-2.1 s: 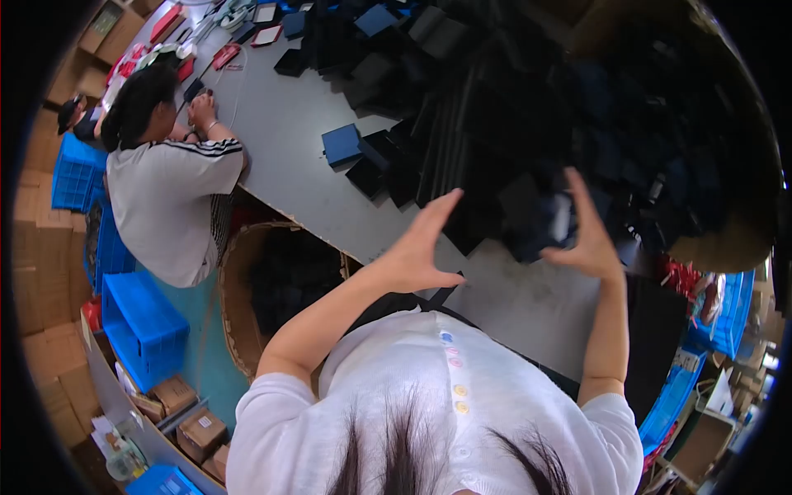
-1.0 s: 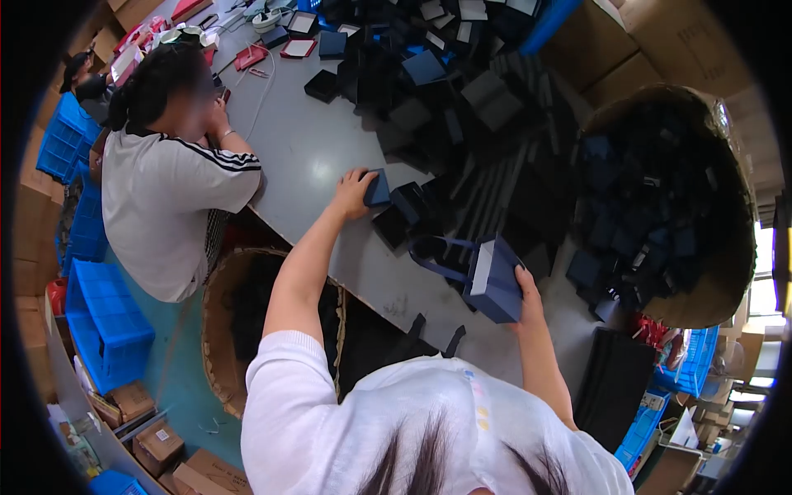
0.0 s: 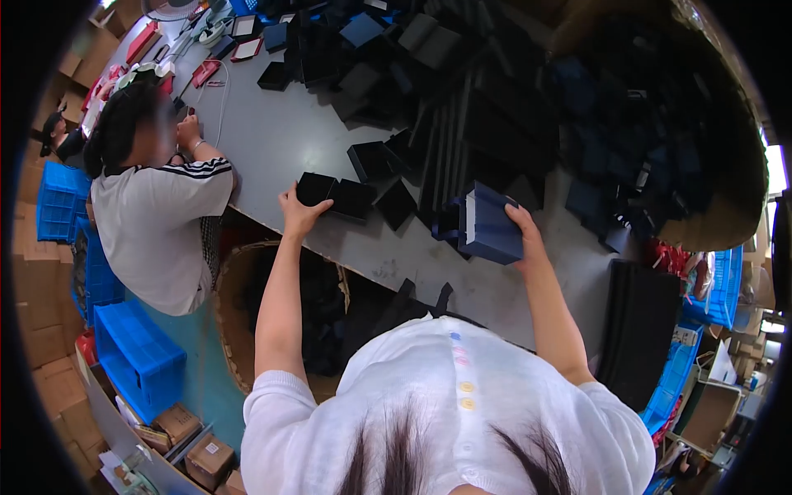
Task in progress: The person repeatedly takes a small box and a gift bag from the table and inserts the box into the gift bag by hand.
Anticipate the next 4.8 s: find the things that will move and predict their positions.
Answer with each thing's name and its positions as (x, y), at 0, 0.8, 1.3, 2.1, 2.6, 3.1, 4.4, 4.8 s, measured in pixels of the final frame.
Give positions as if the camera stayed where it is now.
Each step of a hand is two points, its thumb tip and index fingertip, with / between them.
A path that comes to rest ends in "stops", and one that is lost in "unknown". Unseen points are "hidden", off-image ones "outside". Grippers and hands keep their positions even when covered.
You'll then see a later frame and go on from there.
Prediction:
navy gift bag: (491, 224) (488, 243) (464, 266) hidden hidden hidden hidden hidden
small navy box with black insert: (316, 189) (446, 252) hidden hidden hidden hidden hidden hidden
navy gift bag: hidden hidden hidden (503, 249) (458, 241) (501, 228) (497, 233) (483, 243)
small navy box with black insert: (354, 199) (354, 199) (354, 199) (354, 199) (354, 199) (355, 204) (350, 212) (444, 247)
left hand: (333, 201)/(296, 180) (433, 277)/(445, 211) (464, 275)/(469, 229) (510, 293)/(499, 216) (470, 271)/(445, 202) (375, 237)/(361, 192) (360, 237)/(334, 192) (434, 277)/(449, 215)
right hand: (511, 205)/(503, 196) (501, 217)/(491, 210) (494, 246)/(478, 232) (515, 294)/(526, 210) (507, 208)/(498, 192) (516, 192)/(513, 186) (512, 201)/(509, 199) (499, 211)/(494, 213)

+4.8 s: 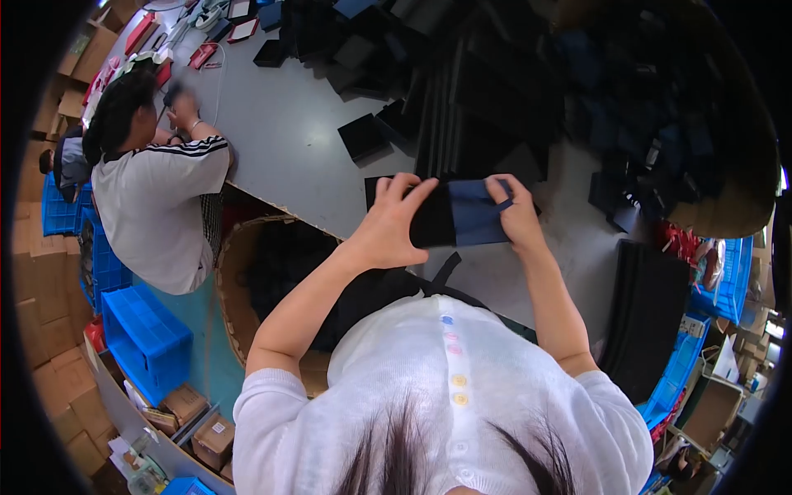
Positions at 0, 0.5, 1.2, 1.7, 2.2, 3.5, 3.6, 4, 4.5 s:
navy gift bag: (478, 212) (344, 266) hidden hidden hidden hidden hidden hidden hidden
navy gift bag: hidden hidden (535, 241) (456, 203) (505, 193) (484, 216) (476, 221) (342, 270) hidden
small navy box with black insert: (363, 137) (363, 137) (363, 137) (363, 137) (369, 136) (437, 220) (433, 218) hidden hidden
navy gift bag: hidden hidden (594, 209) (594, 209) (594, 209) (594, 209) (594, 209) (594, 209) (570, 221)
left hand: (423, 247)/(438, 180) (346, 253)/(349, 227) (513, 258)/(526, 214) (469, 243)/(444, 167) (366, 155)/(348, 111) (421, 253)/(456, 186) (456, 219)/(444, 148) (341, 258)/(349, 233) (449, 266)/(445, 221)
right hand: (494, 177)/(489, 181) (551, 199)/(558, 176) (546, 270)/(567, 214) (510, 172)/(507, 161) (525, 162)/(500, 169) (491, 185)/(490, 187) (486, 193)/(491, 192) (555, 203)/(569, 176) (570, 229)/(582, 196)

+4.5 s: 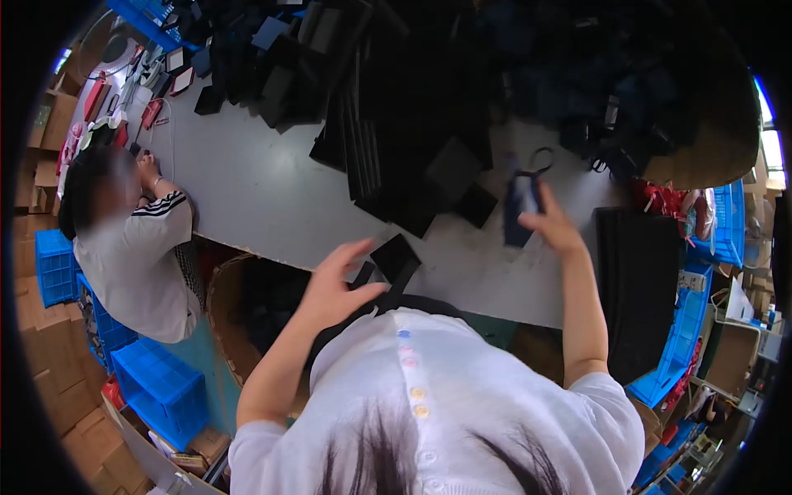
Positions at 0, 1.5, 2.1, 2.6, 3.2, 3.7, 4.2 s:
navy gift bag: (522, 208) (535, 308) (484, 215) (431, 234) (271, 305) hidden hidden
small navy box with black insert: (328, 148) (334, 157) (370, 229) (383, 247) hidden hidden hidden
navy gift bag: hidden hidden hidden hidden hidden (581, 143) (438, 266)
left hand: (384, 287)/(374, 241) (328, 176)/(325, 135) (370, 264)/(366, 186) (404, 274)/(398, 193) (269, 316)/(258, 296) (316, 261)/(309, 236) (411, 286)/(431, 241)
right hand: (521, 218)/(533, 177) (552, 304)/(534, 294) (513, 189)/(505, 185) (452, 196)/(444, 197) (631, 137)/(653, 148) (576, 146)/(593, 143) (459, 211)/(432, 226)

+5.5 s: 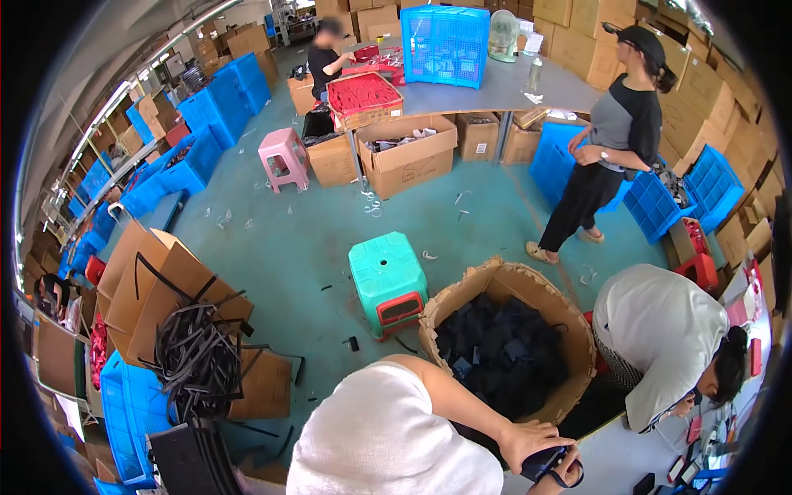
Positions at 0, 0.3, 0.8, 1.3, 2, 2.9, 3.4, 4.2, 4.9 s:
navy gift bag: (546, 463) (556, 459) outside outside outside (572, 456) hidden hidden hidden
left hand: (517, 469)/(575, 438) (532, 474)/(586, 433) (575, 463)/(604, 452) outside outside (561, 459)/(572, 468) outside outside outside
right hand: (576, 450)/(580, 442) (600, 473)/(591, 461) outside outside outside outside outside outside outside

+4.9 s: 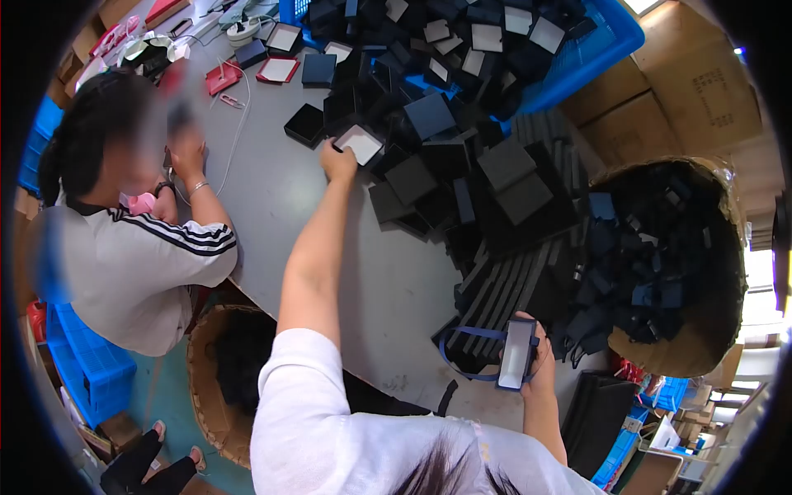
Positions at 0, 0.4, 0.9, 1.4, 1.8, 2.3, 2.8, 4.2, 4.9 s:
navy gift bag: (519, 353) (516, 353) (534, 369) (511, 387) (510, 387) (485, 394) (421, 435) hidden hidden
small navy box with black insert: hidden hidden (417, 216) (374, 349) (415, 370) (469, 416) hidden hidden hidden
small box with white interior: (359, 145) (355, 238) (381, 264) (381, 264) (381, 264) (381, 264) (381, 264) (419, 374) (456, 393)
black foam square: hidden hidden hidden hidden hidden hidden hidden (507, 391) (453, 389)
left hand: (348, 147)/(334, 138) (342, 227)/(333, 208) (425, 242)/(433, 231) (357, 364)/(357, 345) (419, 387)/(408, 348) (458, 430)/(486, 395) (425, 423)/(430, 402) (407, 391)/(417, 377) (444, 409)/(471, 395)
right hand: (545, 321)/(523, 313) (543, 321)/(521, 312) (565, 339)/(546, 327) (539, 360)/(518, 349) (534, 369)/(525, 360) (505, 378)/(500, 371) (479, 441)/(477, 413) (514, 397)/(527, 381) (549, 358)/(561, 351)

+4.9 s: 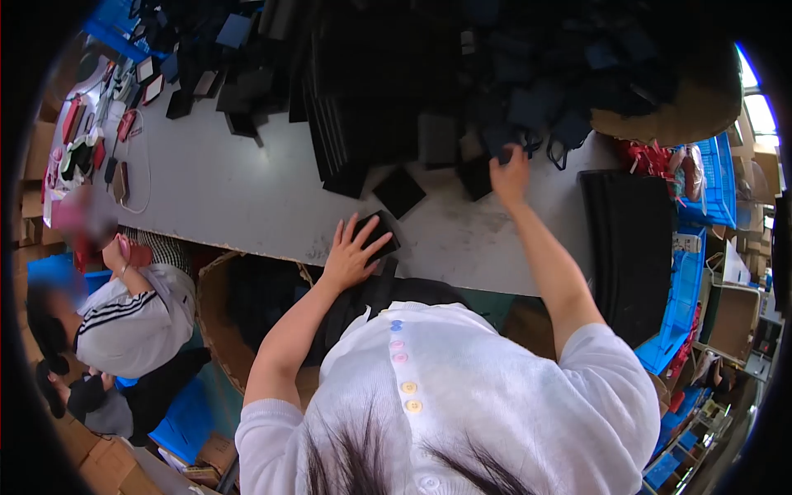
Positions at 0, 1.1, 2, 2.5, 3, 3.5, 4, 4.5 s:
small box with white interior: (377, 235) hidden (317, 269) (367, 224) (383, 230) hidden hidden hidden
black foam square: (376, 233) hidden (316, 268) (366, 221) (382, 231) hidden hidden hidden
navy gift bag: (502, 142) (357, 213) (391, 261) (469, 218) (425, 216) (381, 256) hidden hidden
left hand: (379, 262)/(391, 230) (385, 258)/(342, 179) (418, 274)/(353, 230) (386, 242)/(344, 208) (384, 263)/(366, 203) (385, 240)/(371, 206) (261, 184)/(239, 164) (292, 97)/(295, 74)
right hand: (496, 158)/(507, 145) (404, 227)/(396, 217) (411, 168)/(385, 175) (492, 181)/(477, 190) (431, 177)/(428, 189) (384, 223)/(388, 219) (492, 162)/(494, 147) (515, 168)/(530, 144)

